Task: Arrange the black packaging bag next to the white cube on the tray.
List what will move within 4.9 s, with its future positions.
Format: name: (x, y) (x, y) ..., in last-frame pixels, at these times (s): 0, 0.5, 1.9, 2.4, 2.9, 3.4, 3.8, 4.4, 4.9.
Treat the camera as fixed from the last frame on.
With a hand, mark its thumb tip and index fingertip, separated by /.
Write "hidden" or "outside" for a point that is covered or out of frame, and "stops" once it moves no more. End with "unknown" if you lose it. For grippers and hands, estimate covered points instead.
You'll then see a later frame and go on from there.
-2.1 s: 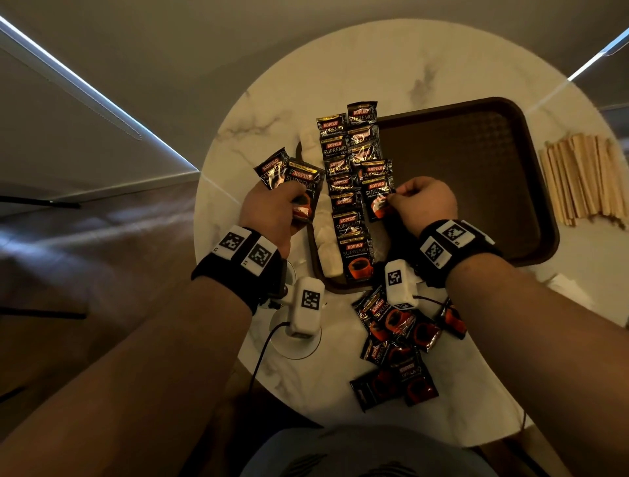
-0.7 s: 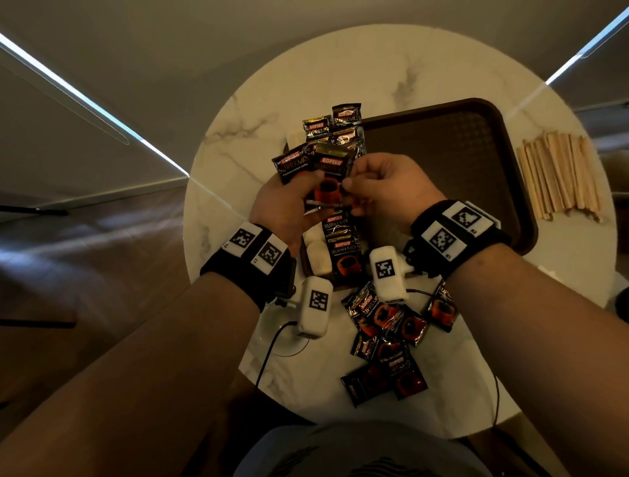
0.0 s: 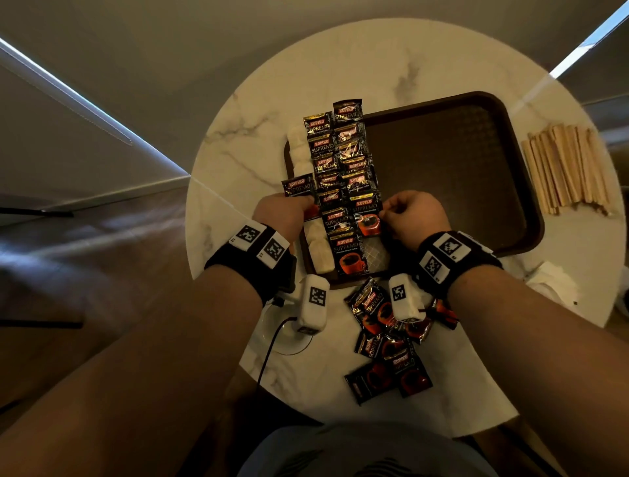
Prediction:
black coffee sachet: (302, 194) (309, 181) (332, 165) (381, 222) (372, 230) stops
left hand: (311, 197)/(309, 200) (319, 180)/(320, 189) (338, 164)/(340, 164) (325, 192)/(315, 192) (329, 213)/(321, 202) (380, 265)/(386, 256) (392, 384)/(397, 321) (390, 358)/(366, 315) (388, 367)/(359, 317)
right hand: (381, 212)/(381, 213) (388, 190)/(384, 181) (381, 172)/(376, 160) (391, 222)/(393, 220) (383, 230)/(388, 222) (401, 291)/(403, 284) (448, 326)/(449, 292) (435, 306)/(422, 291) (415, 325)/(403, 300)

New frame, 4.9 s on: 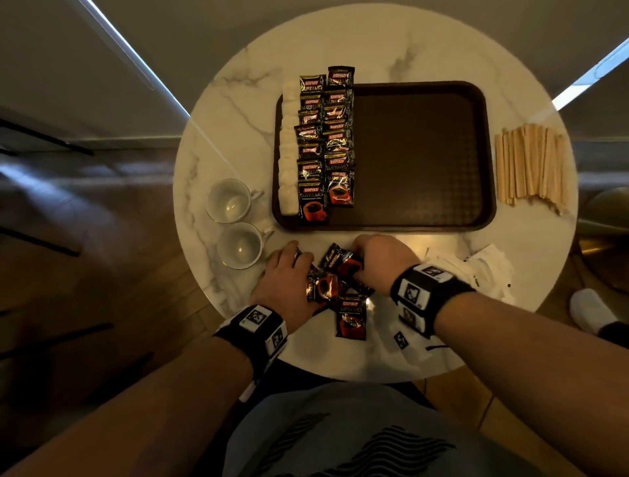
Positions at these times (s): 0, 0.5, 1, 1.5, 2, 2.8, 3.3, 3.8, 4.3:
bunch of black coffee sachets: (339, 285) (341, 278) (329, 301) (324, 299) (349, 274) (348, 221) (312, 196) (299, 157) (264, 144)
left hand: (325, 304)/(310, 258) (312, 299)/(302, 273) (315, 317)/(306, 300) (299, 310)/(291, 273) (330, 285)/(318, 258) (325, 232)/(335, 211) (315, 185)/(323, 175) (298, 149)/(303, 144) (268, 140)/(272, 144)
right hand: (356, 272)/(353, 251) (361, 246)/(361, 232) (346, 322)/(345, 297) (351, 307)/(349, 289) (374, 280)/(364, 264) (369, 223)/(372, 203) (315, 203)/(332, 181) (324, 174)/(325, 156) (364, 166)/(361, 149)

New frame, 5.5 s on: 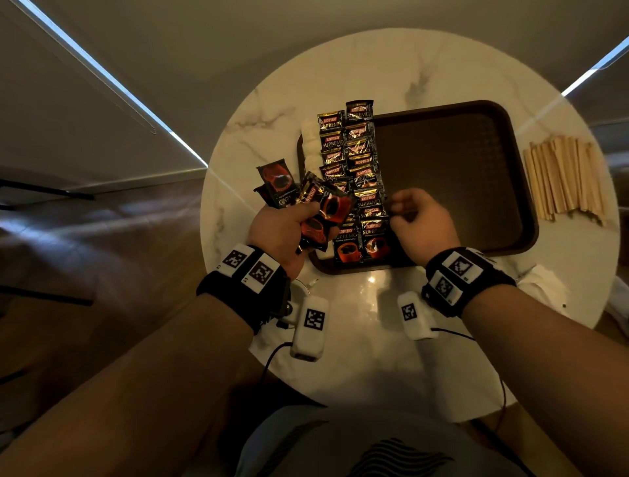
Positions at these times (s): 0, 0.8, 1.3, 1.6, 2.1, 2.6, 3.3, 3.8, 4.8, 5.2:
bunch of black coffee sachets: (305, 202) (314, 173) (316, 173) (319, 174) (324, 167) (328, 167) (317, 173) (319, 178) (352, 187) (318, 179)
black coffee sachet: hidden (404, 122) (390, 117) (388, 116) (387, 113) (385, 103) stops
black coffee sachet: hidden hidden hidden hidden hidden (357, 164) (395, 136) (389, 140) (387, 130) (386, 126)
black coffee sachet: hidden hidden hidden hidden hidden hidden hidden hidden (361, 163) (409, 148)
left hand: (318, 208)/(319, 208) (324, 181)/(322, 180) (324, 178)/(326, 179) (326, 180)/(330, 182) (342, 163)/(339, 173) (334, 153)/(338, 160) (324, 164)/(326, 169) (326, 171)/(330, 173) (369, 184)/(361, 174) (326, 169)/(330, 172)
right hand: (393, 216)/(391, 198) (407, 141)/(409, 135) (393, 128)/(400, 124) (394, 127)/(400, 122) (394, 118)/(399, 117) (363, 147)/(357, 143) (400, 133)/(403, 120) (393, 132)/(405, 120) (357, 157)/(348, 141) (424, 146)/(425, 132)

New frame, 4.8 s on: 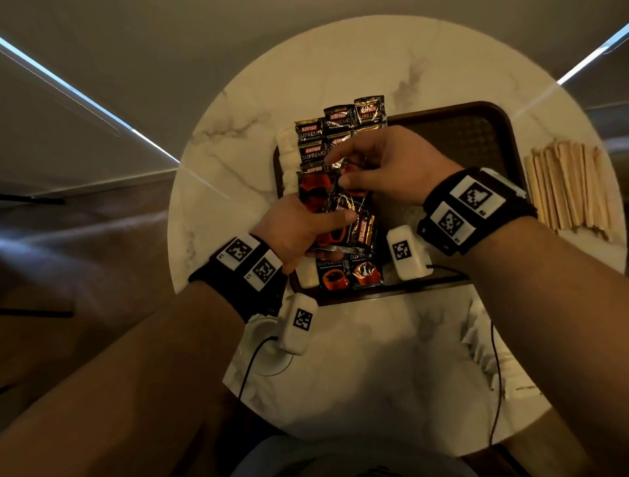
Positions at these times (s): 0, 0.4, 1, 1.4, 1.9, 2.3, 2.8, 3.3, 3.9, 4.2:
bunch of black coffee sachets: (334, 214) (295, 205) (292, 209) (294, 207) (310, 199) (315, 195) (294, 210) (292, 214) (310, 198) (308, 192)
black coffee sachet: (344, 184) (399, 159) (382, 164) (380, 169) (379, 166) (378, 164) stops
black coffee sachet: hidden hidden hidden hidden (345, 202) (355, 187) (386, 191) (382, 193) hidden hidden
black coffee sachet: hidden hidden hidden hidden hidden hidden hidden hidden (359, 214) (376, 205)
left hand: (353, 214)/(345, 197) (304, 195)/(309, 196) (300, 208)/(304, 201) (304, 208)/(307, 205) (330, 206)/(325, 192) (348, 207)/(344, 198) (314, 223)/(315, 211) (311, 224)/(307, 213) (348, 210)/(338, 196) (343, 197)/(339, 198)
right hand: (339, 181)/(327, 163) (415, 159)/(416, 143) (392, 162)/(395, 160) (395, 165)/(396, 158) (362, 165)/(362, 169) (370, 187)/(374, 182) (395, 187)/(401, 182) (393, 188)/(395, 182) (368, 201)/(360, 179) (395, 197)/(390, 199)

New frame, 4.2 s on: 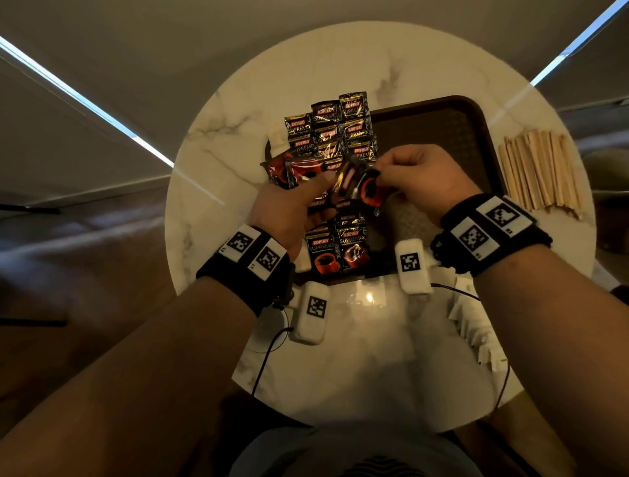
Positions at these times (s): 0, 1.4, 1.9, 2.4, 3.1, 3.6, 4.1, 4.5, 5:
bunch of black coffee sachets: (297, 174) (303, 195) hidden hidden hidden hidden hidden hidden hidden
black coffee sachet: (360, 184) (375, 201) hidden hidden (372, 191) stops
black coffee sachet: hidden (285, 195) (362, 198) (366, 217) (378, 218) (379, 212) stops
black coffee sachet: hidden (322, 199) (325, 187) (327, 180) (325, 200) (349, 237) (393, 234) (384, 243) (383, 244)
left hand: (329, 178)/(326, 180) (321, 205)/(312, 193) (357, 220)/(343, 190) (350, 195)/(341, 185) (316, 220)/(312, 203) (334, 213)/(331, 210) (360, 254)/(350, 223) (359, 276)/(351, 235) (357, 270)/(351, 232)
right hand: (377, 178)/(373, 179) (392, 193)/(391, 193) (362, 195)/(353, 175) (378, 210)/(370, 203) (391, 220)/(394, 216) (387, 203)/(388, 203) (400, 230)/(403, 223) (391, 237)/(400, 228) (395, 229)/(398, 222)

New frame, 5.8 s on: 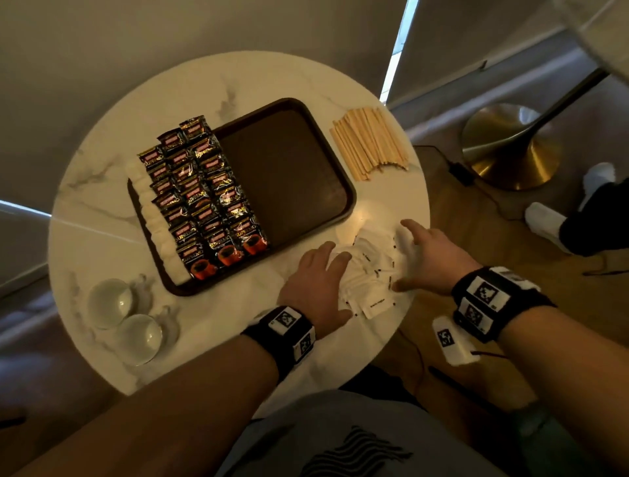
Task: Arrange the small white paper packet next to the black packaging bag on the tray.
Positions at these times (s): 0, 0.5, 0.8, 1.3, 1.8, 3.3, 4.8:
pile of white paper packets: (371, 272) (339, 277) (309, 290) (318, 291) (304, 312) (318, 309) (318, 309)
handful of white paper packets: hidden hidden hidden hidden (287, 271) (249, 243) (187, 211)
small white paper packet: hidden hidden hidden hidden hidden (258, 256) (236, 129)
left hand: (354, 312)/(348, 251) (333, 308)/(327, 268) (303, 319)/(288, 285) (307, 324)/(295, 275) (289, 319)/(274, 285) (243, 227)/(258, 211) (198, 208)/(192, 203)
right hand: (391, 289)/(402, 222) (347, 310)/(348, 245) (313, 302)/(317, 251) (351, 275)/(342, 265) (282, 294)/(297, 256) (247, 229)/(246, 190) (241, 131)/(240, 117)

